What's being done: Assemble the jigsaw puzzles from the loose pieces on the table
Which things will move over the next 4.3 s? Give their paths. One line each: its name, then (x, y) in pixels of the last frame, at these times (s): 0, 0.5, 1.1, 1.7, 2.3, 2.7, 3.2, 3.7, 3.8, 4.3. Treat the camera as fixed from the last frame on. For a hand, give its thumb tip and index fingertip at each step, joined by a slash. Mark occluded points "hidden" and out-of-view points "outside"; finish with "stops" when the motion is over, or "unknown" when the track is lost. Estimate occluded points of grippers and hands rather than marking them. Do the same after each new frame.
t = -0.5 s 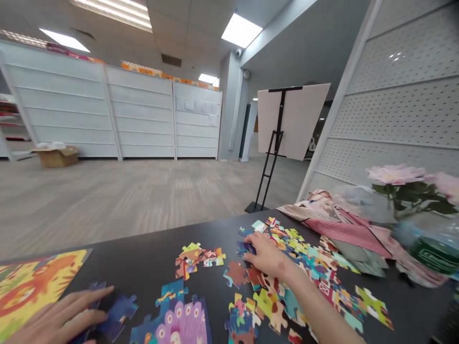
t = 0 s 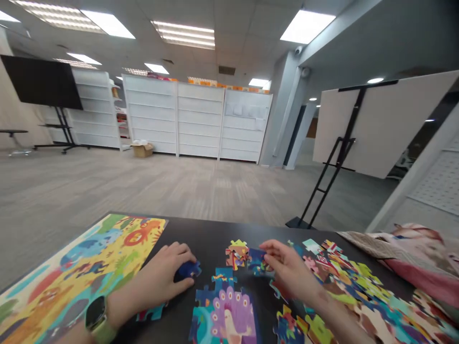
dark blue puzzle piece with teal markings: (257, 257) (234, 289) (234, 293) (220, 298) (234, 293) (227, 295) (195, 265) (187, 259) stops
dark blue corner puzzle piece: (189, 270) (182, 268) (182, 261) (182, 261) (185, 265) (180, 264) (175, 255) (174, 258) (178, 260) (174, 256)
left hand: (191, 278)/(197, 267) (179, 276)/(195, 269) (189, 307)/(211, 302) outside/(224, 326) (183, 291)/(199, 270) (178, 269)/(189, 256) (171, 262)/(182, 250) (171, 264)/(185, 256) (172, 267)/(187, 261) (145, 262)/(163, 244)
right hand: (264, 256)/(260, 252) (243, 284)/(238, 285) (242, 289)/(236, 287) (241, 293)/(234, 298) (240, 300)/(232, 303) (224, 327)/(218, 298) (202, 275)/(195, 268) (194, 263)/(187, 261) (199, 258)/(189, 255) (261, 269)/(253, 269)

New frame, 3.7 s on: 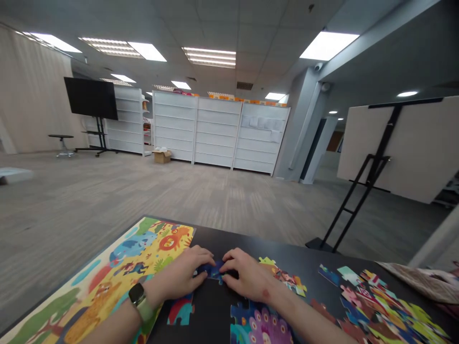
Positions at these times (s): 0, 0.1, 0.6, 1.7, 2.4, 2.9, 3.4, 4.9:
dark blue puzzle piece with teal markings: (218, 272) (223, 276) (221, 272) (221, 272) (217, 273) (216, 264) (211, 264) (215, 269)
dark blue corner puzzle piece: (207, 269) (210, 272) (207, 268) (207, 268) (206, 268) (205, 259) stops
purple puzzle piece with white and teal figure: hidden hidden (190, 271) (219, 333) stops
left hand: (205, 276)/(218, 270) (206, 279)/(220, 275) (182, 270)/(196, 254) outside/(223, 320) (181, 330)/(195, 272) (179, 342)/(202, 286) (185, 334)/(208, 291) outside/(203, 270)
right hand: (226, 278)/(218, 275) (231, 273)/(221, 269) (298, 295)/(288, 293) (298, 311)/(288, 302) (218, 287)/(212, 273) (214, 269)/(208, 264) (209, 271)/(205, 264) (215, 277)/(208, 269)

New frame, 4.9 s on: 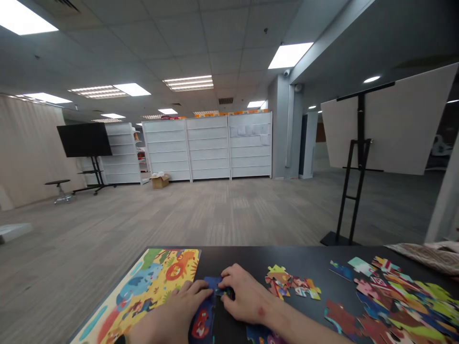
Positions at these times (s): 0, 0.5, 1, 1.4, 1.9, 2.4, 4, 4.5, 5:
purple puzzle piece with white and teal figure: outside outside outside (249, 334) (316, 336) outside (324, 304) stops
joined puzzle strip with red figure: (200, 331) (199, 339) outside outside (200, 334) (217, 307) (217, 307) hidden hidden
left hand: outside/(213, 293) outside/(219, 288) outside/(217, 291) outside/(217, 292) outside/(217, 290) outside unknown
right hand: (225, 299)/(217, 291) (227, 294)/(222, 297) outside outside/(241, 323) outside/(298, 313) outside/(300, 327) (375, 292)/(339, 265) (351, 284)/(342, 266) (349, 278)/(334, 265)

